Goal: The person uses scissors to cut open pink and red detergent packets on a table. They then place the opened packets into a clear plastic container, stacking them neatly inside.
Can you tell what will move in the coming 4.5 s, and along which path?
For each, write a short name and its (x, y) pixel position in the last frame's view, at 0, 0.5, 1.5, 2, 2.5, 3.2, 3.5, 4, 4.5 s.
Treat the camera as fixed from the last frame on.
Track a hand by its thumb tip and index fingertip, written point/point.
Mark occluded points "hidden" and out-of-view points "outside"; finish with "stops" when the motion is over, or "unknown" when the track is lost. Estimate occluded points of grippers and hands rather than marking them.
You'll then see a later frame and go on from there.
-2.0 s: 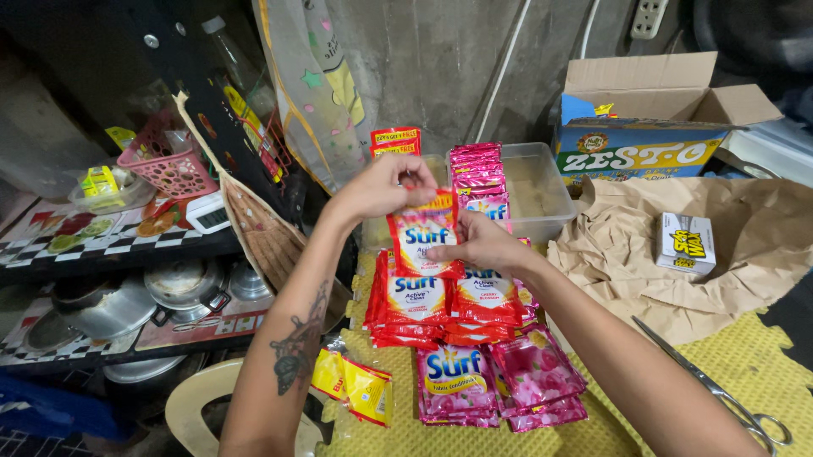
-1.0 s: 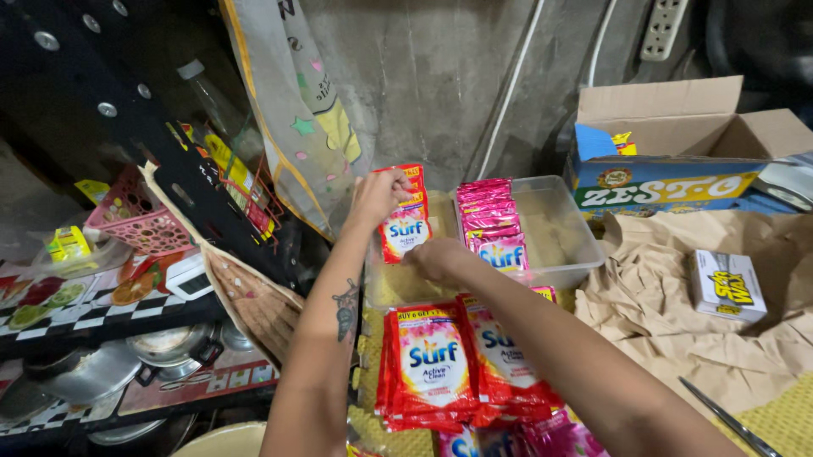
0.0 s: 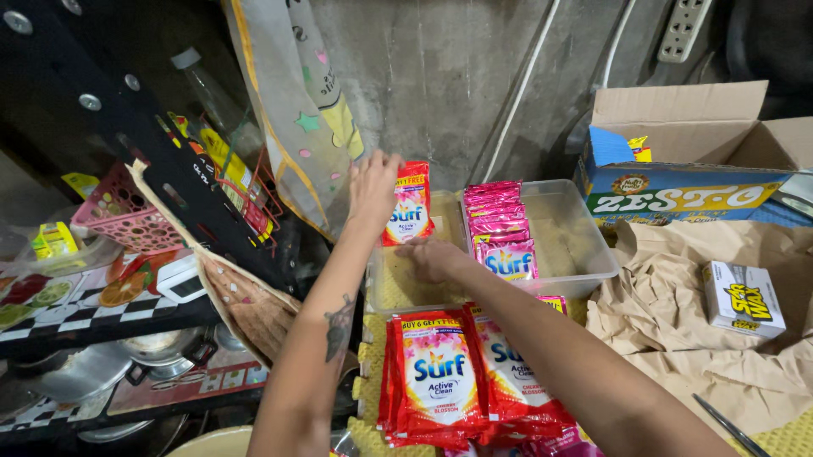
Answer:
red Surf detergent packet: (406, 212) (405, 219) (415, 278) (415, 278) (415, 278) (415, 278) hidden hidden hidden
red Surf detergent packet: (438, 372) (438, 372) (438, 372) (430, 371) (435, 329) (416, 231) (408, 259) (407, 270) (405, 244)
left hand: (385, 187)/(397, 170) (401, 255)/(396, 243) (419, 321)/(419, 304) (426, 337)/(421, 314) (426, 272)/(432, 265) (401, 196)/(409, 183) (395, 199)/(404, 195) (406, 245)/(402, 231) (398, 213)/(400, 200)
right hand: (412, 274)/(397, 251) (420, 281)/(399, 264) (452, 293)/(444, 282) (461, 315)/(456, 304) (447, 336)/(445, 279) (437, 215)/(431, 219) (430, 232)/(435, 215) (440, 297)/(421, 301) (434, 289)/(424, 280)

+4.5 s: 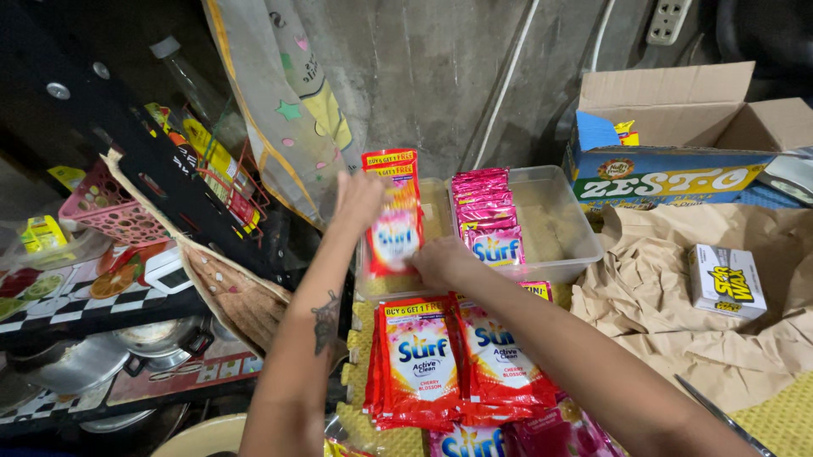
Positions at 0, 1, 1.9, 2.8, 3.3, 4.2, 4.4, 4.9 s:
red Surf detergent packet: (395, 234) (401, 219) (396, 214) (389, 218) (386, 226) hidden hidden hidden
red Surf detergent packet: (422, 355) (422, 355) (422, 355) (422, 355) (422, 355) (413, 263) (414, 257) (396, 210)
left hand: (389, 202)/(390, 190) (385, 261)/(390, 250) (391, 256)/(393, 248) (395, 261)/(395, 254) (410, 271)/(397, 262) (400, 247)/(393, 222) (408, 229)/(402, 215) (377, 210)/(364, 187)
right hand: (424, 277)/(415, 269) (428, 287)/(413, 271) (407, 234)/(414, 209) (413, 275)/(403, 266) (438, 349)/(438, 313) (423, 303)/(417, 266) (424, 279)/(430, 266) (411, 221)/(421, 203)

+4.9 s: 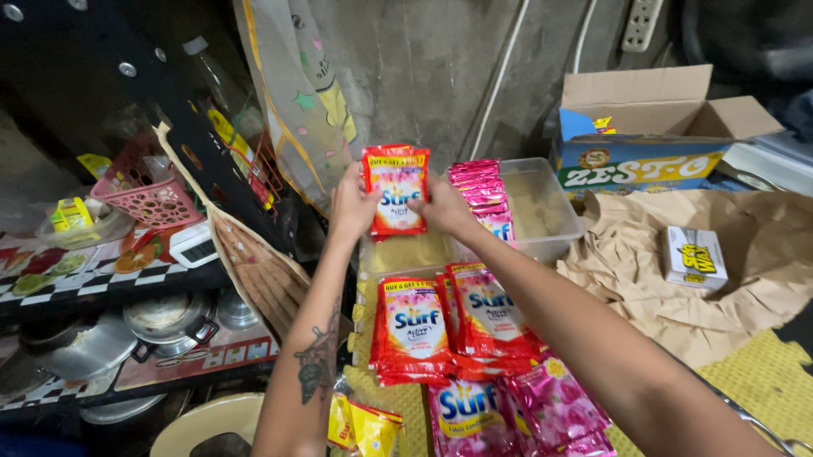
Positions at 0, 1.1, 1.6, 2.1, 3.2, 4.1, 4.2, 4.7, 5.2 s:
red Surf detergent packet: (396, 193) (386, 195) (386, 195) (387, 198) (394, 218) hidden hidden hidden hidden
red Surf detergent packet: (414, 321) (414, 321) (414, 321) (414, 321) (413, 326) (440, 277) (439, 269) (416, 196) (390, 214)
left hand: (380, 191)/(368, 169) (397, 249)/(394, 239) (395, 247)/(395, 234) (394, 246)/(395, 236) (410, 302)/(401, 279) (445, 233)/(446, 223) (439, 221)/(438, 198) (382, 200)/(372, 183) (397, 254)/(407, 253)
right hand: (410, 202)/(419, 188) (404, 224)/(407, 199) (406, 224)/(410, 207) (402, 234)/(401, 217) (460, 232)/(461, 242) (433, 293)/(426, 268) (434, 279)/(430, 262) (423, 219)/(427, 205) (408, 242)/(419, 196)

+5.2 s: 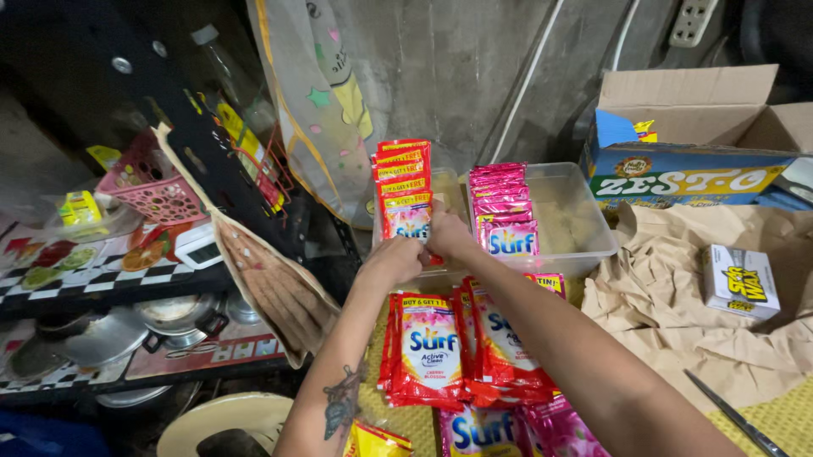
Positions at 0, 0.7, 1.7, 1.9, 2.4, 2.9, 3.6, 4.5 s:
red Surf detergent packet: (408, 226) (405, 205) (406, 217) (413, 229) (413, 229) (413, 229) hidden hidden
red Surf detergent packet: (429, 347) (429, 347) (429, 347) (429, 347) (428, 348) (438, 280) (434, 223) (405, 225)
left hand: (414, 264)/(425, 264) (417, 256)/(415, 250) (420, 256)/(422, 255) (425, 251)/(425, 245) (427, 342)/(416, 307) (443, 285)/(447, 241) (420, 206)/(409, 172) (419, 267)/(417, 266)
right hand: (426, 250)/(439, 200) (421, 234)/(426, 195) (422, 239)/(425, 210) (438, 249)/(431, 216) (455, 285)/(442, 266) (448, 316)/(436, 284) (447, 245)/(444, 232) (424, 249)/(439, 219)

